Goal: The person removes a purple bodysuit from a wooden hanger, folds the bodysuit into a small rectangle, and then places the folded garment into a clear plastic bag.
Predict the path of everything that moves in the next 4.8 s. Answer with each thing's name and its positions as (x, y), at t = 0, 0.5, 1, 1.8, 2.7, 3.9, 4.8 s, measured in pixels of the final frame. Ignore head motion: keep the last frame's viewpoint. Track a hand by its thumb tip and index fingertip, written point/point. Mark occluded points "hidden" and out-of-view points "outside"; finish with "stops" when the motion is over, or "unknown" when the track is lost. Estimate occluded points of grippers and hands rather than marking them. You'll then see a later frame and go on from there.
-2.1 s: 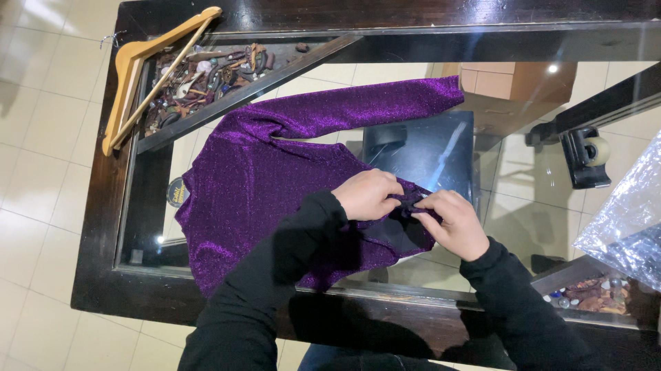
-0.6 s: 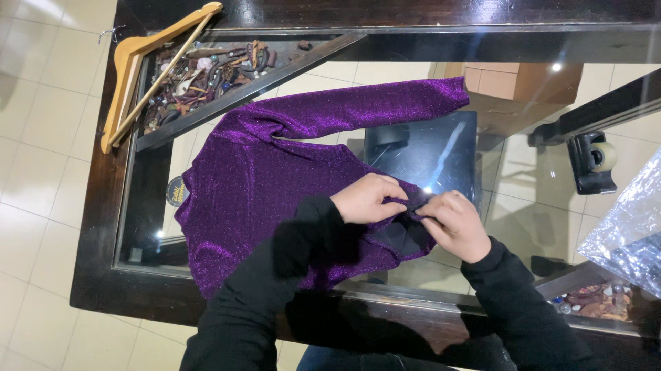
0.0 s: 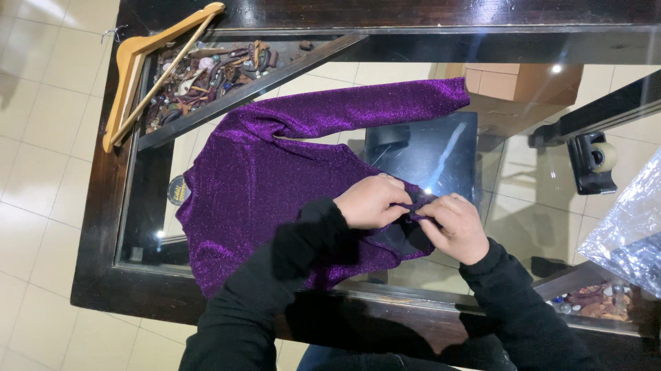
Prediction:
right hand: (419, 217)/(417, 213) (422, 216)/(420, 213) (422, 215)/(422, 213) (417, 213)/(418, 208) (421, 206)/(421, 206) (428, 200)/(424, 211) (425, 202)/(424, 205)

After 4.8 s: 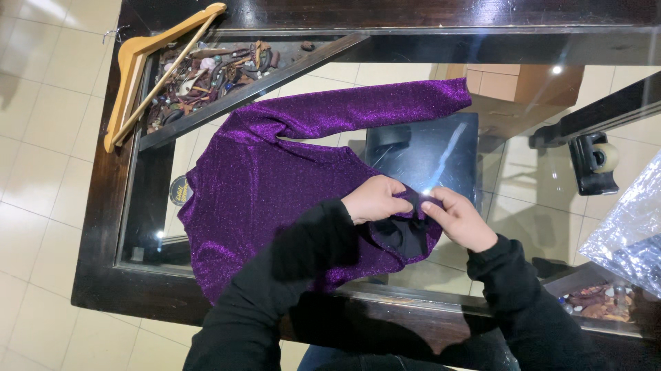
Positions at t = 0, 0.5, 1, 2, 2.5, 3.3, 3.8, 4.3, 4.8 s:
purple glittery bodysuit: (289, 192) (288, 194) (287, 197) (289, 201) (289, 201) (280, 203) (285, 206) (275, 206) (284, 201)
left hand: (411, 209)/(408, 210) (392, 235)/(391, 223) (411, 231)/(411, 221) (413, 224)/(424, 217) (401, 238)/(390, 212) (355, 217)/(338, 195) (349, 213)/(331, 193) (316, 223)/(303, 204) (189, 205)/(183, 200)
right hand: (424, 204)/(423, 207) (415, 227)/(419, 229) (402, 248)/(393, 201) (441, 231)/(441, 228) (394, 222)/(401, 227) (386, 185)/(385, 200) (389, 206)/(385, 189) (382, 208)/(380, 186) (360, 238)/(363, 196)

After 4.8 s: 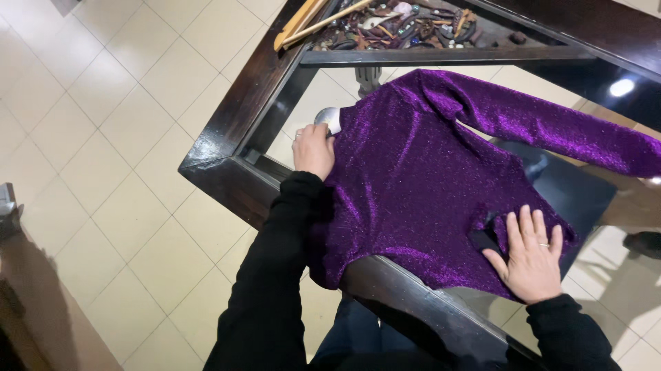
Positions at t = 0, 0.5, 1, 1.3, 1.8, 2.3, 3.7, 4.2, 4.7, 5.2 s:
purple glittery bodysuit: (429, 180) (418, 181) (425, 183) (430, 174) (434, 179) (439, 187) (438, 179) (419, 183) (416, 198) (413, 200)
left hand: (333, 138)/(328, 130) (318, 129)/(316, 133) (381, 159)/(383, 146) (470, 225)/(477, 201) (494, 226)/(494, 200) (442, 176)/(441, 157) (456, 33)/(450, 38) (412, 74)/(409, 79) (379, 150)/(372, 137) (378, 153)/(378, 147)
right hand: (485, 253)/(512, 216) (489, 253)/(515, 215) (512, 250)/(548, 220) (566, 266)/(575, 259) (548, 258)/(558, 260) (539, 249)/(555, 241) (513, 165)/(517, 158) (509, 188)/(519, 183) (492, 158)/(503, 157) (524, 97)/(542, 90)

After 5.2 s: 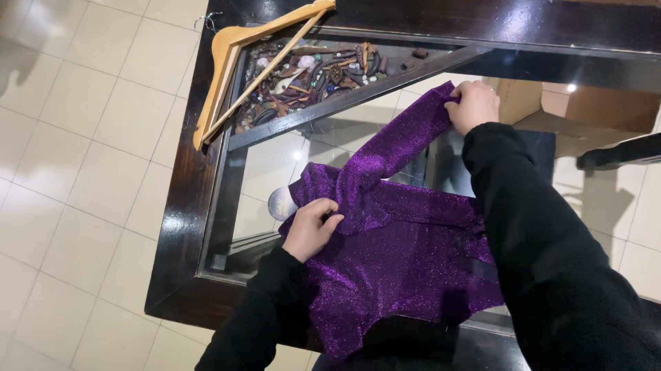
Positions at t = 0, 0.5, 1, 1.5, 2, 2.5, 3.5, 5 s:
purple glittery bodysuit: (393, 242) (398, 254) (406, 268) (412, 252) (408, 245) (412, 249) (406, 239) (410, 242)
left hand: (341, 215)/(338, 209) (333, 231)/(326, 226) (344, 207)/(359, 215) (378, 224)/(361, 223) (359, 225)/(356, 223) (359, 224)/(353, 224) (420, 266)/(433, 227) (399, 241)/(403, 233)
right hand: (447, 104)/(459, 92) (494, 251)/(511, 249) outside (618, 274)/(623, 274) (569, 238)/(583, 240) (618, 255)/(624, 258) (568, 226)/(581, 238) (505, 240)/(507, 226)

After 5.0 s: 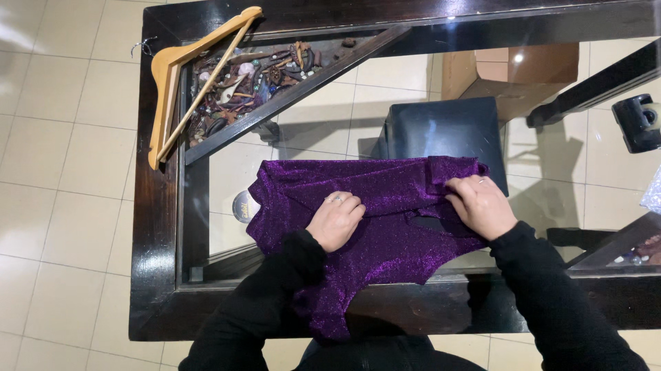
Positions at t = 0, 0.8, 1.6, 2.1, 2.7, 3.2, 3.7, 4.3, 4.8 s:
purple glittery bodysuit: (370, 214) (365, 214) (363, 215) (364, 214) (367, 218) (367, 215) (367, 216) (366, 219) (357, 225)
left hand: (361, 216)/(363, 209) (356, 183)/(361, 186) (343, 172)/(359, 174) (348, 180)/(361, 176) (369, 217)/(374, 189) (369, 219)/(372, 188) unknown
right hand: (452, 194)/(449, 180) (353, 208)/(354, 205) (337, 212)/(337, 222) (354, 221)/(353, 233) (453, 185)/(456, 179) (462, 182)/(480, 175) (449, 187)/(472, 164) (433, 230)/(454, 191) (396, 309)/(401, 271)

